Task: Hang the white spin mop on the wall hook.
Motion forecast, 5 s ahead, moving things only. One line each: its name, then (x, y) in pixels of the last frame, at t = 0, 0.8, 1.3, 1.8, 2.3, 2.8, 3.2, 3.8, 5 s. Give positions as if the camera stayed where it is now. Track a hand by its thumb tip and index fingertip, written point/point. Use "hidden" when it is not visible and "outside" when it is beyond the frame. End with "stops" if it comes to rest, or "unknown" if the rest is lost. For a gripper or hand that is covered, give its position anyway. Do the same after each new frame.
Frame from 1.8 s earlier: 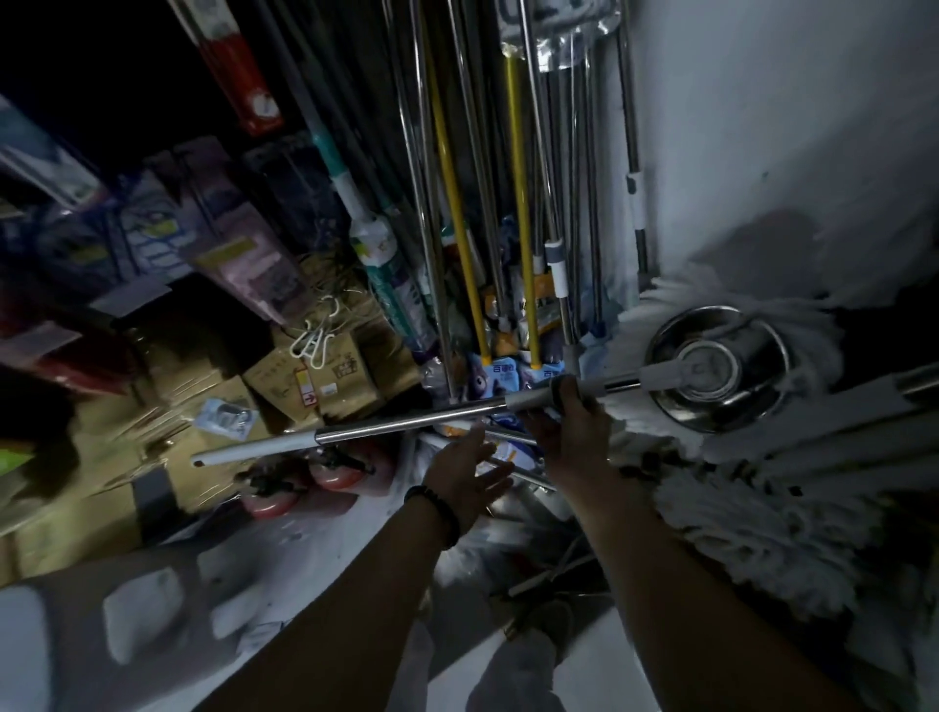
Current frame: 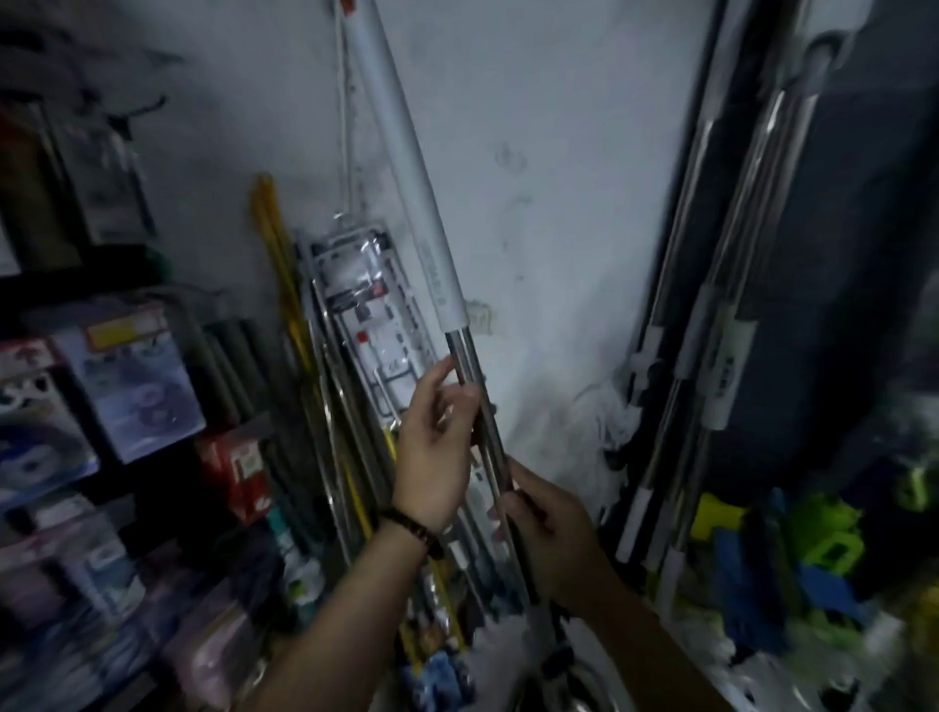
white spin mop: (493, 452) (638, 267) (669, 245) (675, 253) (632, 463) stops
white spin mop: (524, 659) (524, 659) (524, 659) (524, 659) (524, 659) (524, 659) (524, 659) (524, 659) (590, 706)
left hand: (469, 387)/(462, 364) (701, 95)/(736, 77) (710, 101)/(752, 71) (718, 102)/(735, 107) (634, 311)/(625, 299) (604, 599)/(605, 603) (610, 697)/(610, 698) outside outside
right hand: (508, 486)/(503, 454) outside outside (714, 56)/outside (662, 304)/(664, 302) (635, 657)/(637, 658) (666, 665)/(702, 667) outside/(666, 649) outside/(667, 682)

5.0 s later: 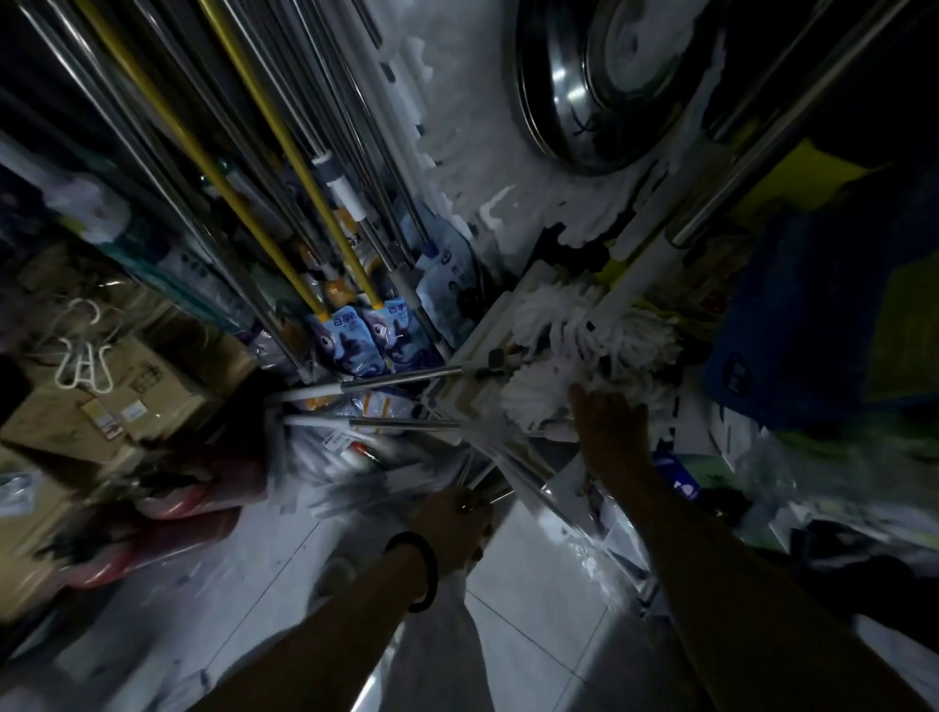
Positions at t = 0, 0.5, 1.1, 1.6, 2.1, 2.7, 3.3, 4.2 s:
white spin mop: (455, 426) (327, 531) outside outside outside outside hidden hidden
left hand: (484, 506)/(483, 518) (427, 519)/(440, 550) (423, 628)/(451, 620) outside outside outside/(385, 650) unknown
right hand: (590, 446)/(579, 390) (505, 460)/(518, 444) outside outside outside outside unknown

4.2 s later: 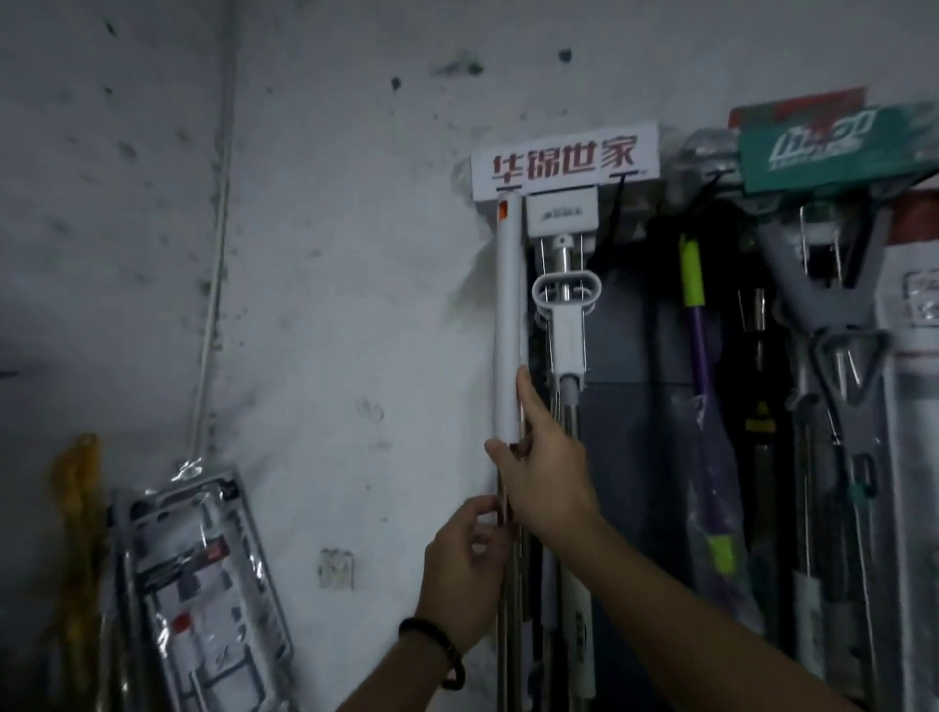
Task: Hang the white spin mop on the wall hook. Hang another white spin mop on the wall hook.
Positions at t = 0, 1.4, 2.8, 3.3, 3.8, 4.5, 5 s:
white spin mop: (512, 565) (518, 464) outside stops
left hand: (506, 520)/(512, 501) (541, 468)/(532, 441) outside unknown
right hand: (494, 437)/(528, 360) (524, 396)/(540, 332) unknown

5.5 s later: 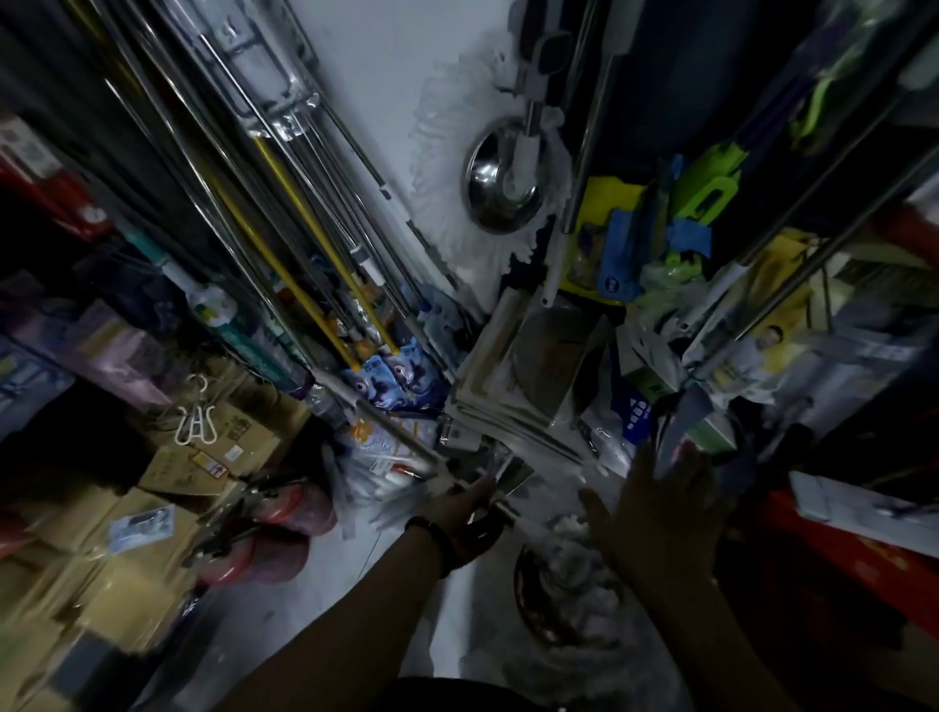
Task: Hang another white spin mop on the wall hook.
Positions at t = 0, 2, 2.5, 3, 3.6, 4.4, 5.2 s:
white spin mop: (536, 88) (536, 88) hidden hidden hidden hidden outside
white spin mop: (455, 473) hidden outside outside outside outside outside

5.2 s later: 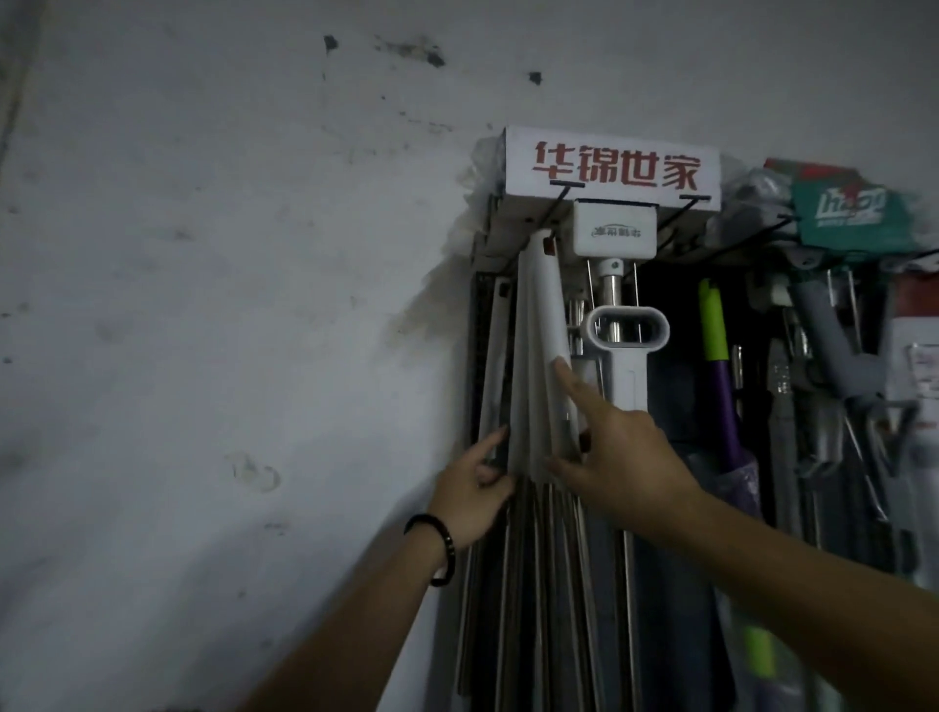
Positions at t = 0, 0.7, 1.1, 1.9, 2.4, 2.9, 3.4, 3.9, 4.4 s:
white spin mop: (512, 551) (481, 518) (486, 559) (486, 559) (486, 559) (486, 559) (486, 559) hidden hidden
white spin mop: (540, 558) (533, 543) (534, 559) (513, 557) (515, 565) (515, 565) (515, 565) hidden hidden
white spin mop: (574, 551) (568, 545) (570, 563) (561, 575) (553, 572) (542, 562) (539, 544) stops
white sponge mop with red-lettered label: (628, 389) (628, 389) (628, 389) (628, 389) (628, 389) (628, 389) (628, 389) (612, 404) (591, 405)
left hand: (514, 475)/(507, 423) (501, 460)/(490, 412) (501, 454)/(502, 440) (518, 461)/(509, 445) (514, 482)/(525, 477) (527, 527)/(539, 496) (538, 379)/(534, 348) (551, 200)/(573, 143) (527, 212)/(552, 158)
right hand: (547, 460)/(563, 349) (547, 470)/(567, 357) (560, 462)/(565, 353) (543, 488)/(568, 369) (544, 481)/(558, 370) (534, 471)/(538, 369) (547, 306)/(556, 301) (683, 200)/(675, 151) (657, 238)/(643, 189)

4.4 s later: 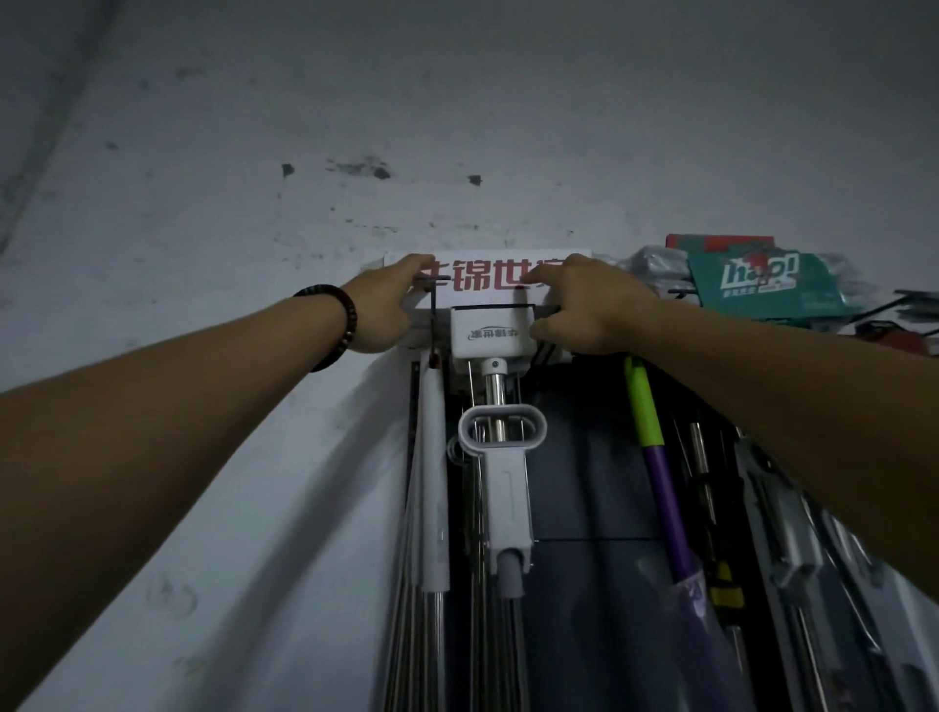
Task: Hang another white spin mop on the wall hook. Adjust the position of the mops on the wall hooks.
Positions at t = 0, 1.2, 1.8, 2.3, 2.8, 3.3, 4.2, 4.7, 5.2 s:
purple and green mop in plastic wrap: (684, 573) (684, 573) (698, 623) (689, 633) (651, 597) (654, 596) (666, 587) stops
gray folding mop with teal label: (812, 461) (812, 461) (812, 461) (812, 461) (812, 461) (812, 461) (801, 465) (750, 459) (712, 465)
left hand: (399, 308)/(427, 255) (474, 431)/(448, 385) outside/(677, 706) outside/(721, 700) (686, 699)/(683, 653) (687, 692)/(687, 666) (757, 382)/(738, 303) (705, 389)/(733, 281) (694, 373)/(716, 297)
right hand: (535, 324)/(524, 275) (588, 381)/(594, 360) (715, 687)/(702, 614) (684, 620)/(699, 614) (650, 597)/(655, 596) (655, 583)/(664, 596) (832, 343)/(815, 283) (796, 350)/(791, 279) (754, 374)/(759, 300)

